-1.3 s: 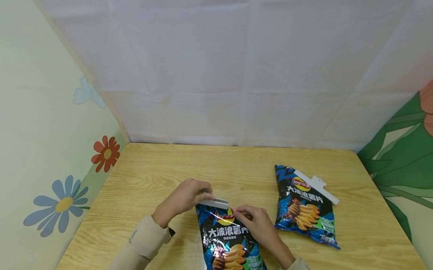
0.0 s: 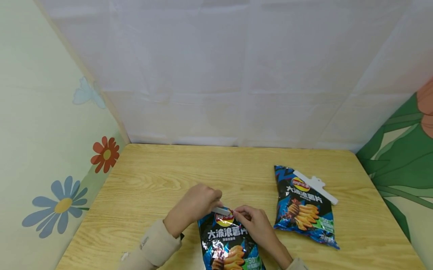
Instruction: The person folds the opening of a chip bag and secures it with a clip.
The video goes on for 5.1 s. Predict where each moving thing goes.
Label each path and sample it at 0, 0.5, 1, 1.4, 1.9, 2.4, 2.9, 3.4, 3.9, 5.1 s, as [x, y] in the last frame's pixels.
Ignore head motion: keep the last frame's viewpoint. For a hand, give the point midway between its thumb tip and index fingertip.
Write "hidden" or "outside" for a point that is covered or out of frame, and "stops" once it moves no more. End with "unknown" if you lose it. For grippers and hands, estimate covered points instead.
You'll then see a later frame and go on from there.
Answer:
white bag clip: [219, 209] [220, 210] [218, 207] [215, 205] [214, 206] [215, 207] [217, 209] [224, 212] [226, 212] [234, 213]
left hand: [227, 207] [227, 207] [227, 201] [222, 196] [220, 199] [220, 201] [223, 204] [230, 207] [232, 207] [241, 207]
right hand: [239, 214] [239, 215] [241, 217] [246, 223] [248, 225] [251, 228] [250, 228] [249, 225] [250, 225] [248, 221]

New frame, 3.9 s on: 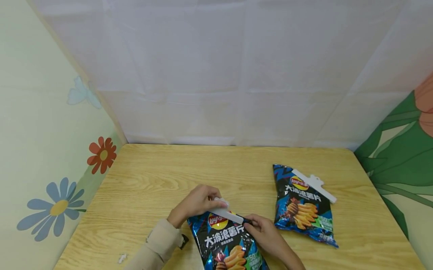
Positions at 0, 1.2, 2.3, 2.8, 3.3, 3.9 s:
blue and black chip bag: [227, 243] [228, 242] [230, 215] [231, 204] [230, 194] hidden
white bag clip: [225, 212] [233, 213] [232, 185] [234, 175] [233, 168] hidden
left hand: [231, 207] [240, 207] [226, 180] [223, 174] [223, 173] unknown
right hand: [249, 225] [247, 221] [252, 197] [255, 187] [255, 179] unknown

